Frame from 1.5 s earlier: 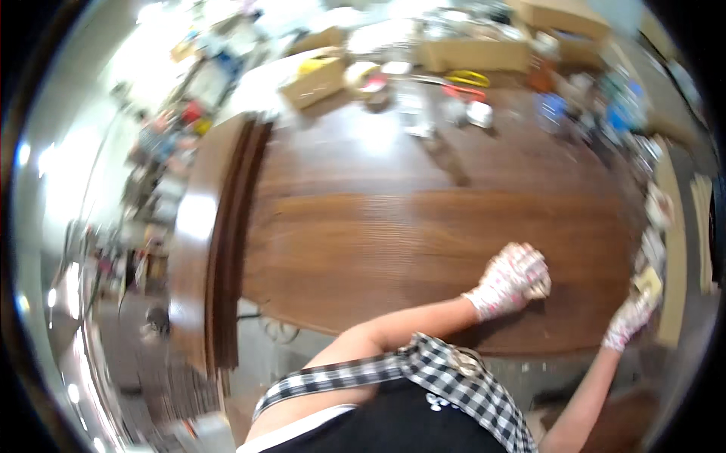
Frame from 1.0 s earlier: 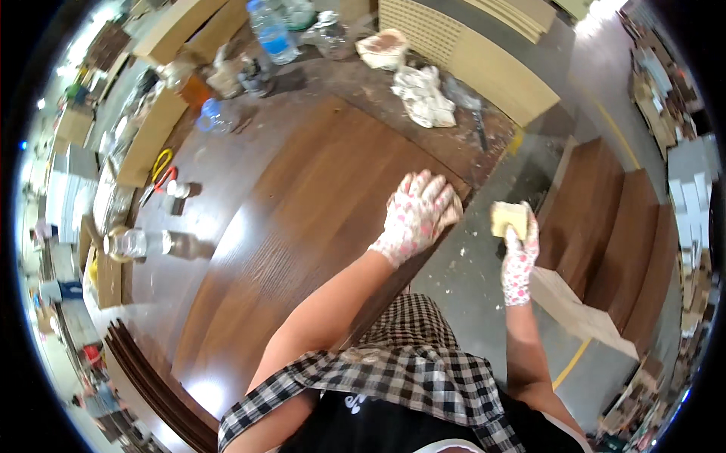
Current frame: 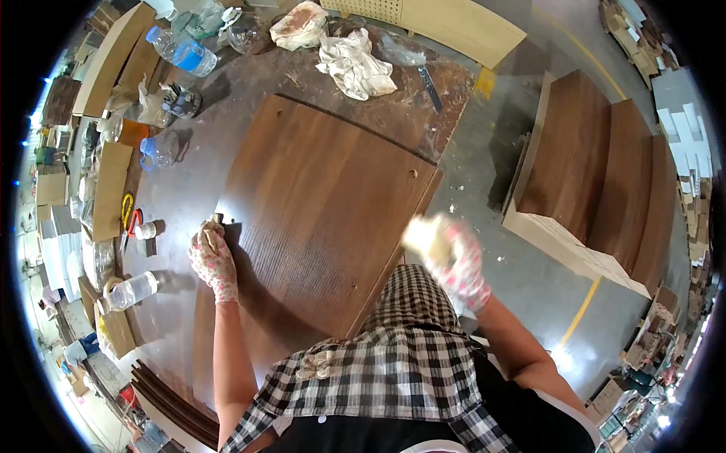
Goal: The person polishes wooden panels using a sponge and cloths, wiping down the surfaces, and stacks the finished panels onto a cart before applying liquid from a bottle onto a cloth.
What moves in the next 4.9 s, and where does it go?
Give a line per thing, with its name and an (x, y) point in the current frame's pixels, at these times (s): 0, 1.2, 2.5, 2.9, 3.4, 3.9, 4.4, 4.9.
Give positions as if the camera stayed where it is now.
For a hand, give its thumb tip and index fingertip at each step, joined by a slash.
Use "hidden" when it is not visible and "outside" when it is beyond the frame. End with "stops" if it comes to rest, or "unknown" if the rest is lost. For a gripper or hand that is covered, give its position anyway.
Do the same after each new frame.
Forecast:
yellow sponge: (422, 234) (419, 225) (377, 279) (324, 353) (319, 359) (306, 380) (306, 393) (300, 389)
brown-stained beige cloth: (211, 230) (198, 282) (193, 313) (211, 382) (214, 380) (222, 358) (234, 355) (237, 348)
left hand: (212, 231)/(208, 224) (198, 284)/(191, 275) (192, 317)/(184, 309) (212, 385)/(203, 380) (215, 383)/(207, 379) (221, 359)/(214, 355) (235, 356)/(225, 352) (239, 350)/(231, 344)
right hand: (421, 251)/(439, 219) (415, 235)/(427, 207) (374, 286)/(382, 263) (326, 362)/(327, 341) (317, 367)/(318, 353) (318, 383)/(303, 376) (323, 393)/(302, 393) (316, 390)/(289, 388)

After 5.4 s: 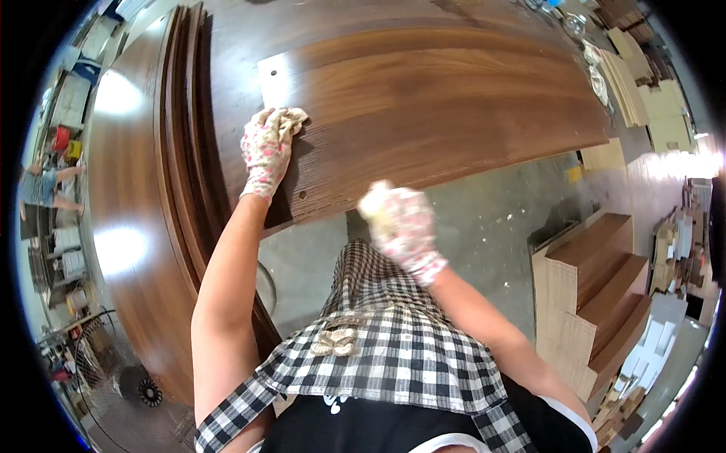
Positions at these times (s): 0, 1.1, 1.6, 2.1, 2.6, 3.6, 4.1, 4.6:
yellow sponge: (377, 203) (616, 180) (630, 169) (641, 159) (606, 40) stops
brown-stained beige cloth: (288, 120) (358, 91) (328, 106) (459, 79) (489, 83) (493, 76) (422, 101) (262, 140)
white cloth: (598, 84) (598, 84) (598, 84) (598, 84) (598, 84) (558, 123) (559, 148) (506, 157)
left hand: (285, 126)/(281, 111) (357, 93)/(353, 74) (327, 107)/(326, 85) (457, 82)/(456, 62) (486, 89)/(486, 68) (490, 86)/(492, 64) (411, 112)/(416, 85) (260, 143)/(252, 124)
right hand: (376, 217)/(379, 187) (598, 177)/(615, 170) (612, 169)/(632, 168) (625, 162)/(641, 159) (599, 46)/(606, 33) (558, 135)/(556, 119) (586, 148)/(591, 142) (506, 172)/(493, 161)

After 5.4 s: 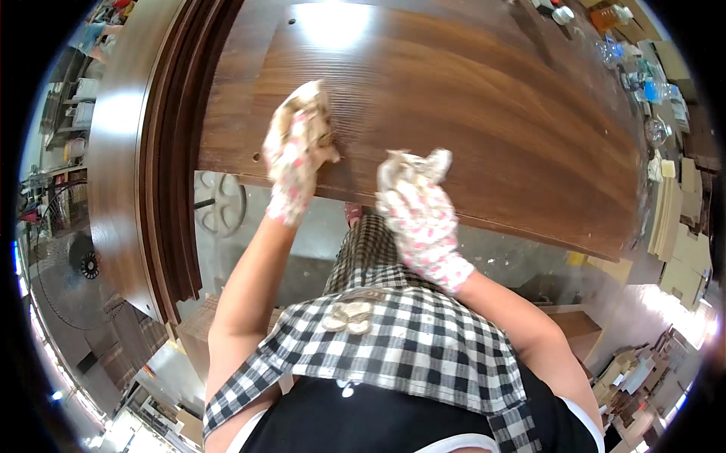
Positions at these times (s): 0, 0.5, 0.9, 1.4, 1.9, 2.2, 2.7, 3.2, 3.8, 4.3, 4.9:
brown-stained beige cloth: (311, 122) (217, 213) (234, 208) (277, 227) (296, 238) (301, 239) (245, 221) (263, 123) (275, 127) (282, 133) (240, 119)
white cloth: (413, 176) (298, 166) (301, 143) (326, 163) (299, 163) (284, 158) (465, 93) (565, 119) (556, 91) (520, 58) (576, 108)
left hand: (299, 113)/(303, 96) (212, 216)/(208, 200) (222, 208)/(219, 191) (268, 223)/(269, 211) (292, 233)/(296, 223) (296, 233)/(300, 223) (244, 219)/(241, 203) (269, 128)/(268, 115) (280, 140)/(275, 121) (286, 155)/(278, 127) (248, 124)/(247, 108)
right hand: (401, 219)/(390, 194) (325, 211)/(313, 197) (313, 191)/(300, 174) (350, 201)/(326, 189) (334, 194)/(318, 186) (317, 189)/(297, 180) (462, 99)/(458, 100) (549, 109)/(561, 115) (536, 72)/(550, 97) (475, 43)/(493, 57) (560, 98)/(562, 91)

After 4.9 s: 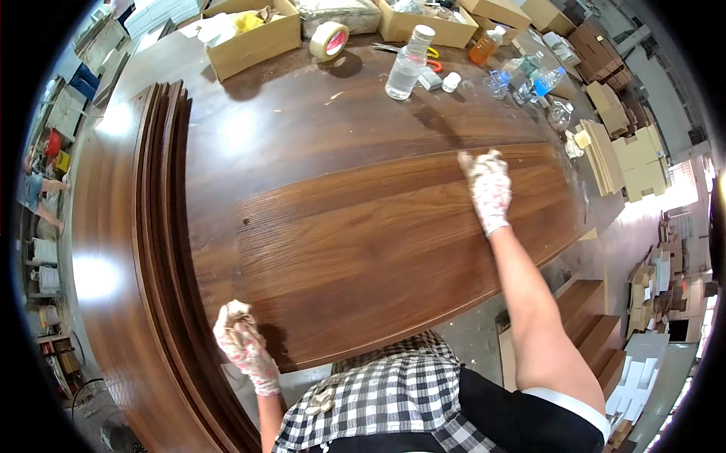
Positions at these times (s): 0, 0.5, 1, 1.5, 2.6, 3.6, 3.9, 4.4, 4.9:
brown-stained beige cloth: (238, 324) (325, 141) (342, 119) stops
white cloth: (482, 168) (478, 170) (521, 160) (466, 191) (456, 192) (464, 194) (499, 180) (494, 158) (540, 219)
left hand: (240, 319)/(231, 304) (312, 144)/(308, 129) (308, 170)/(288, 141) (315, 174)/(301, 156) (321, 172)/(312, 156) (337, 168)/(334, 142) (325, 166)/(324, 144) (316, 170)/(312, 148) (313, 164)/(310, 144)
right hand: (466, 166)/(465, 157) (485, 174)/(487, 159) (518, 162)/(522, 152) (459, 187)/(465, 186) (443, 198)/(451, 189) (473, 194)/(475, 188) (497, 187)/(503, 173) (497, 168)/(504, 153) (531, 214)/(535, 208)

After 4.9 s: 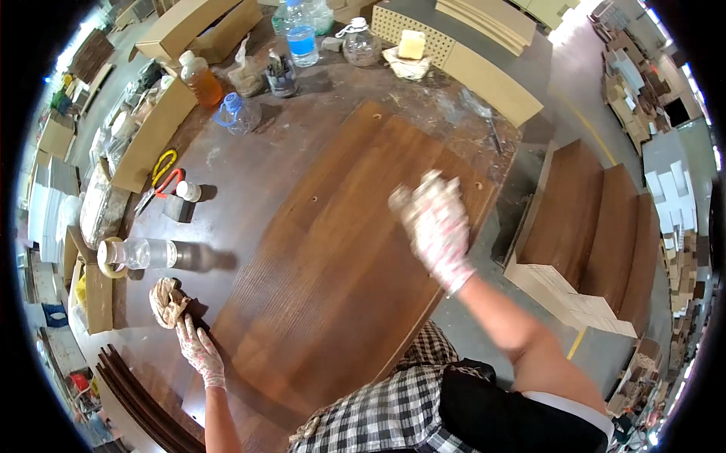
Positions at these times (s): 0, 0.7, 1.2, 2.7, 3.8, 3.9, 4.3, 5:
white cloth: (423, 202) (369, 255) (284, 216) (239, 422) (528, 203) (516, 210) (500, 117) (463, 116)
brown wooden panel: (335, 283) (335, 283) (335, 283) (335, 283) (311, 292) (319, 292) (334, 270) (317, 308)
left hand: (196, 331)/(183, 317) (197, 329)/(184, 315) (200, 330)/(183, 317) outside (258, 451)/(258, 452) outside outside outside
right hand: (404, 208)/(408, 192) (390, 240)/(385, 217) (282, 228)/(276, 207) (238, 442)/(220, 436) (521, 199)/(523, 177) (527, 192)/(521, 182) (514, 91)/(518, 74) (445, 288)/(426, 295)

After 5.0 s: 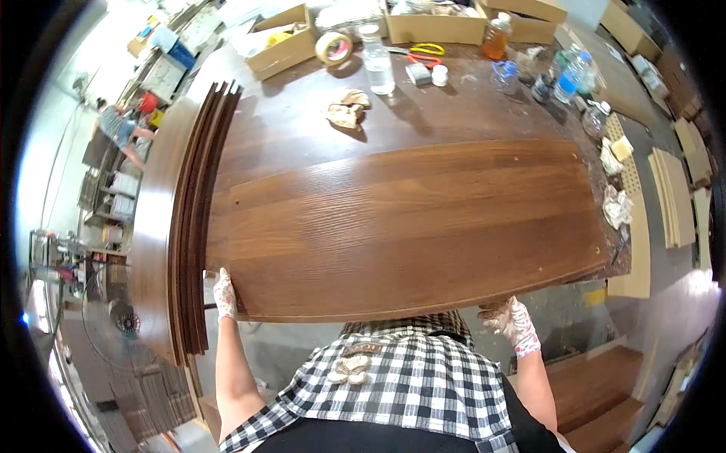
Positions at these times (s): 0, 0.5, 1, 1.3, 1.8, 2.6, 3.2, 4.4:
brown wooden panel: (414, 229) (392, 239) (280, 252) (233, 277) (196, 264) (185, 251) (187, 258) (187, 258)
left hand: (226, 276)/(221, 267) (195, 307)/(214, 312) (186, 391)/(193, 384) (210, 434)/(222, 422) (208, 403)/(217, 401) (193, 361)/(197, 360) (192, 354)/(194, 353) (198, 366)/(197, 361)
right hand: (515, 297)/(492, 297) (523, 289)/(515, 282) (418, 241)/(407, 227) (275, 231)/(275, 225) (222, 188)/(230, 190) (167, 248)/(174, 246) (187, 303)/(191, 299) (165, 280)/(166, 275)

